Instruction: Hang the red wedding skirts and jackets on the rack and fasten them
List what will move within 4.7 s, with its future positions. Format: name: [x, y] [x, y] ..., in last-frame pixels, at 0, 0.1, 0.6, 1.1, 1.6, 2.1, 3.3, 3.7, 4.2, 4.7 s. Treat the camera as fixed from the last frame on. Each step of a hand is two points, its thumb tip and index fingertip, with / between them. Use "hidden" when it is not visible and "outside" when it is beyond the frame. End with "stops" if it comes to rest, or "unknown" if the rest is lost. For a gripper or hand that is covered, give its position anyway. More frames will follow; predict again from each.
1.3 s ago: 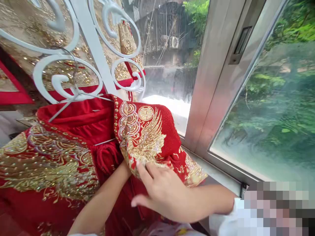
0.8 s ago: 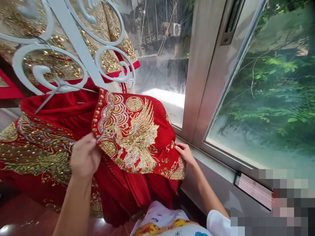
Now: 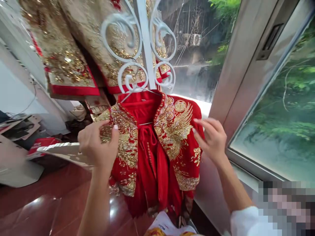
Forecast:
red jacket with gold phoenix embroidery: [165, 134] [156, 138] [147, 139] [161, 130] [148, 136] [153, 135] [154, 132] [153, 134] stops
left hand: [112, 125]/[106, 118] [115, 121]/[109, 107] [125, 114]/[117, 105] [131, 164]/[128, 167] [156, 152]/[157, 154] [153, 151]/[157, 150] [155, 192]/[152, 192] [161, 192]/[156, 186] [164, 189]/[157, 183] [163, 189]/[155, 182]
right hand: [196, 127]/[195, 119] [172, 111]/[170, 97] [153, 103]/[157, 93] [171, 152]/[173, 141] [177, 152]/[175, 150] [154, 148]/[154, 150] [172, 191]/[174, 186] [168, 199]/[172, 194] [169, 193]/[173, 186] [167, 190]/[170, 185]

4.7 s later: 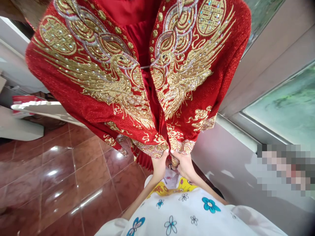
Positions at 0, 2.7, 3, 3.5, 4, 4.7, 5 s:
red jacket with gold phoenix embroidery: [155, 92] [157, 93] [154, 101] [151, 98] [152, 100] [152, 101] [150, 106]
left hand: [166, 149]/[158, 143] [160, 150]/[156, 146] [158, 149]/[155, 145] [133, 161]/[137, 155] [58, 37]/[66, 56] [24, 42]/[51, 63] [29, 59]/[23, 53]
right hand: [172, 150]/[175, 146] [156, 135]/[157, 138] [140, 59]/[144, 56] unknown

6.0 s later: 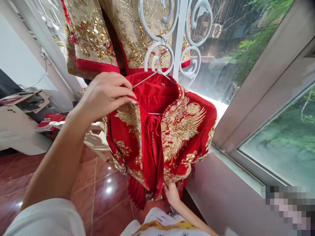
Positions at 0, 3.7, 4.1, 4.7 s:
red pleated skirt with gold embroidery: [152, 164] [152, 164] [163, 148] [149, 157]

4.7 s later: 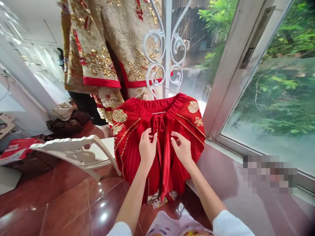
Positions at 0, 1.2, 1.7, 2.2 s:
red pleated skirt with gold embroidery: [158, 147] [167, 140] stops
left hand: [155, 135]/[152, 129] [164, 136]/[163, 138] [167, 152]/[172, 154] [159, 133]/[159, 135]
right hand: [173, 139]/[171, 134] [173, 135]/[172, 136] [167, 143]/[161, 143] [161, 132]/[159, 133]

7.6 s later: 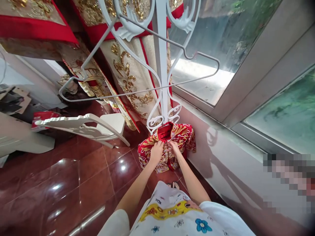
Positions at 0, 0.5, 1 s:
red jacket with dense multicolored embroidery: [166, 147] [166, 147] [174, 146]
left hand: [161, 146]/[163, 143] [157, 148]/[159, 147] [152, 148]/[149, 147]
right hand: [166, 140]/[165, 141] [169, 155]/[170, 155] [187, 158]/[192, 156]

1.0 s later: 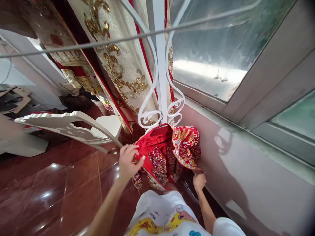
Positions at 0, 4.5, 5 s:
red jacket with dense multicolored embroidery: [175, 154] outside outside
left hand: [144, 155]/[141, 154] [157, 175]/[155, 171] [160, 176]/[158, 173]

